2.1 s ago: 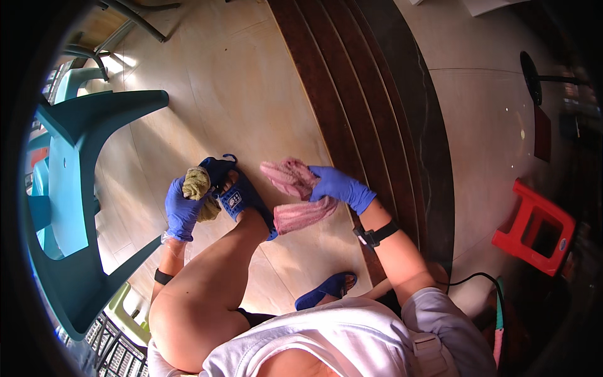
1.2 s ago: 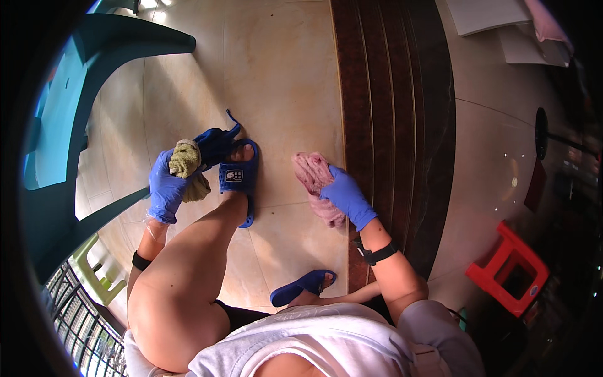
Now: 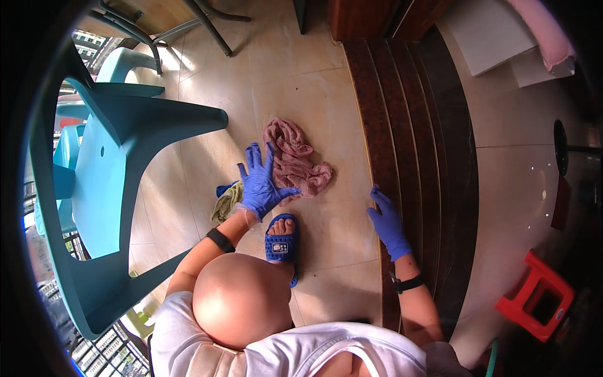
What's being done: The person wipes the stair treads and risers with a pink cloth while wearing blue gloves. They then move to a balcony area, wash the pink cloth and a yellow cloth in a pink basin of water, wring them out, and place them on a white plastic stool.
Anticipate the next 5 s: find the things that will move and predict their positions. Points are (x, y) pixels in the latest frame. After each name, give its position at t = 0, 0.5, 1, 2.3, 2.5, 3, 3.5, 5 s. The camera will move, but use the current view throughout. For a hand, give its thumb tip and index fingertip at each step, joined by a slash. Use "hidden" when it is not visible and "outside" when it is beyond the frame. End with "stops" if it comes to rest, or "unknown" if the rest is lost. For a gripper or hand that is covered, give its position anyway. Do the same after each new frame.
pink cloth: (295, 160) (326, 110) (268, 93) (338, 351) (341, 350) (365, 352) (302, 358) (358, 323)
yellow and blue cloth bundle: (227, 201) (227, 201) (227, 201) hidden hidden hidden hidden (247, 204)
left hand: (295, 191)/(265, 146) (340, 113)/(350, 97) (276, 79)/(270, 56) (366, 181)/(377, 173) (361, 184)/(374, 175) (349, 171)/(360, 159) (346, 163)/(354, 157) (237, 208)/(231, 185)
right hand: (365, 211)/(368, 190) (414, 242)/(418, 228) (432, 292)/(438, 283) (350, 354)/(357, 360) (347, 347)/(353, 354) (362, 352)/(370, 352) (311, 375)/(311, 376) (334, 306)/(361, 307)

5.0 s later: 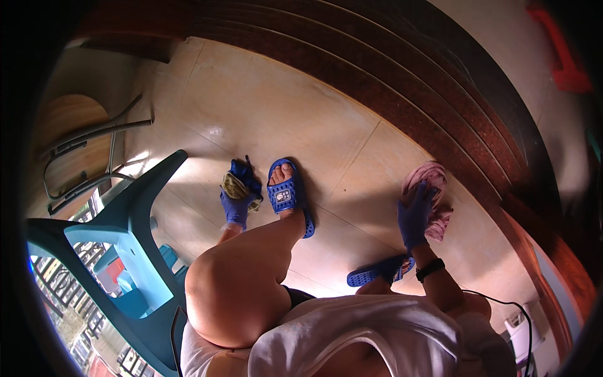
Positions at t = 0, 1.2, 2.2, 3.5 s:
pink cloth: (430, 196) (319, 175) (400, 270) outside
yellow and blue cloth bundle: (241, 185) (237, 200) outside outside
left hand: (244, 196)/(226, 186) (246, 200)/(237, 184) outside outside
right hand: (394, 199)/(416, 177) (332, 152)/(318, 135) (402, 294)/(403, 277) outside

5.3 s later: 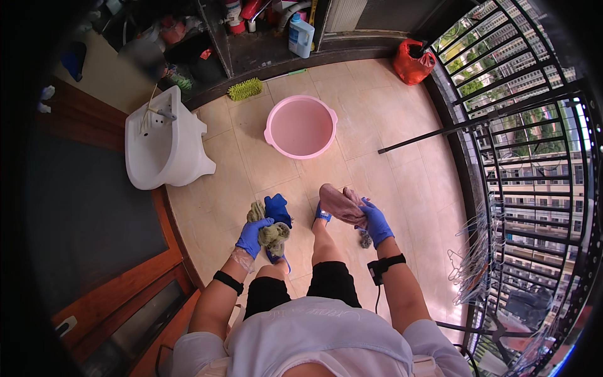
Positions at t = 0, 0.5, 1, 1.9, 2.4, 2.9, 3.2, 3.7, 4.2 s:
pink cloth: (342, 205) (320, 145) (312, 131) (306, 128) (300, 127) (305, 135) (306, 125) (302, 131) (304, 131)
yellow and blue cloth bundle: (271, 224) (297, 149) (289, 111) stops
left hand: (271, 222)/(271, 215) (295, 140)/(297, 138) (287, 139)/(281, 142) (296, 129)/(304, 134) (298, 133)/(304, 134) (306, 143)/(306, 137) (286, 126)/(290, 129) (311, 151)/(300, 139) (304, 149)/(302, 143)
right hand: (360, 205)/(359, 197) (326, 135)/(318, 142) (323, 140)/(326, 141) (307, 134)/(307, 133) (301, 128)/(305, 133) (300, 134)/(305, 137) (321, 121)/(323, 126) (319, 142)/(313, 133) (318, 138)/(317, 138)

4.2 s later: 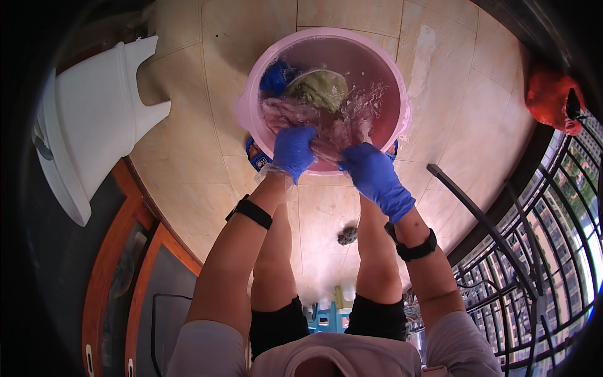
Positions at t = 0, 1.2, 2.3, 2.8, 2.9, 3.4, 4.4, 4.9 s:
pink cloth: (325, 130) (332, 120) (333, 148) (337, 155) (343, 158) (357, 167) (324, 96) (342, 143)
left hand: (313, 152)/(315, 136) (310, 135)/(328, 144) (295, 136)/(324, 129) (326, 139)/(334, 134) (338, 144)/(335, 140) (355, 145)/(348, 137) (317, 123)/(313, 88) (337, 153)/(336, 133)
right hand: (344, 167)/(343, 160) (334, 130)/(329, 113) (326, 170)/(328, 149) (359, 133)/(350, 129) (364, 126)/(350, 123) (361, 140)/(353, 132) (345, 119)/(342, 103) (353, 177)/(356, 159)

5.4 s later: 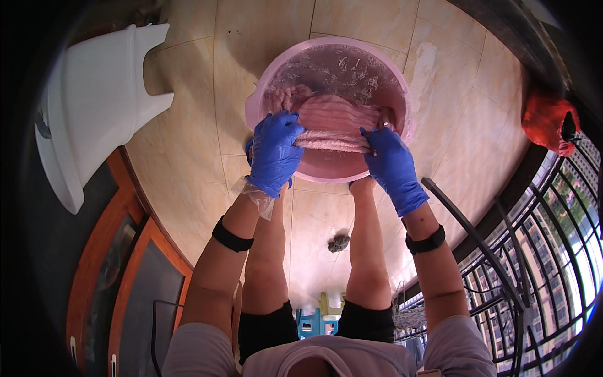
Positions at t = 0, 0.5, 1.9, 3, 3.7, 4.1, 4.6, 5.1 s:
pink cloth: (330, 123) (321, 116) (339, 177) (379, 187) (371, 146) (335, 117) (336, 109) (350, 155)
left hand: (297, 144)/(303, 127) (327, 147)/(322, 149) (353, 183)/(360, 166) (371, 177)/(368, 171) (329, 139)/(336, 128) (297, 141)/(292, 140) (318, 143)/(309, 112) (307, 145)/(310, 137)
right hand: (368, 150)/(363, 130) (342, 134)/(341, 126) (334, 190)/(353, 169) (364, 173)/(354, 147) (411, 170)/(422, 144) (383, 147)/(392, 130) (356, 129)/(358, 105) (381, 204)/(387, 190)

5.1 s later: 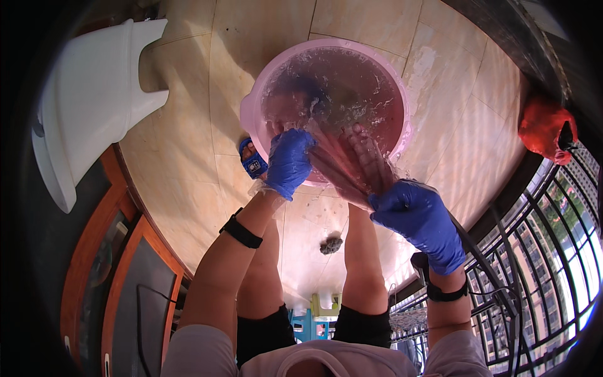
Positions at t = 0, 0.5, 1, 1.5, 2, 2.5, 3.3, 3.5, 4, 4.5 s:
pink cloth: (347, 160) (310, 161) (310, 154) (325, 124) (330, 131) (327, 165) (325, 117) (327, 133) (367, 178) (353, 181)
left hand: (303, 148)/(306, 140) (331, 211)/(340, 208) (309, 214)/(325, 204) (310, 158)/(310, 144) (309, 110)/(304, 88) (335, 224)/(336, 212) (313, 147)/(324, 157) (313, 135)/(346, 139) (325, 167)/(345, 155) (314, 155)/(344, 155)
right hand: (377, 212)/(383, 198) (337, 155)/(334, 144) (357, 146)/(359, 139) (371, 147)/(375, 136) (349, 107)/(351, 102) (345, 189)/(339, 150) (348, 133)/(348, 126) (338, 187)/(336, 175) (419, 152)/(411, 133) (376, 176)/(366, 148)

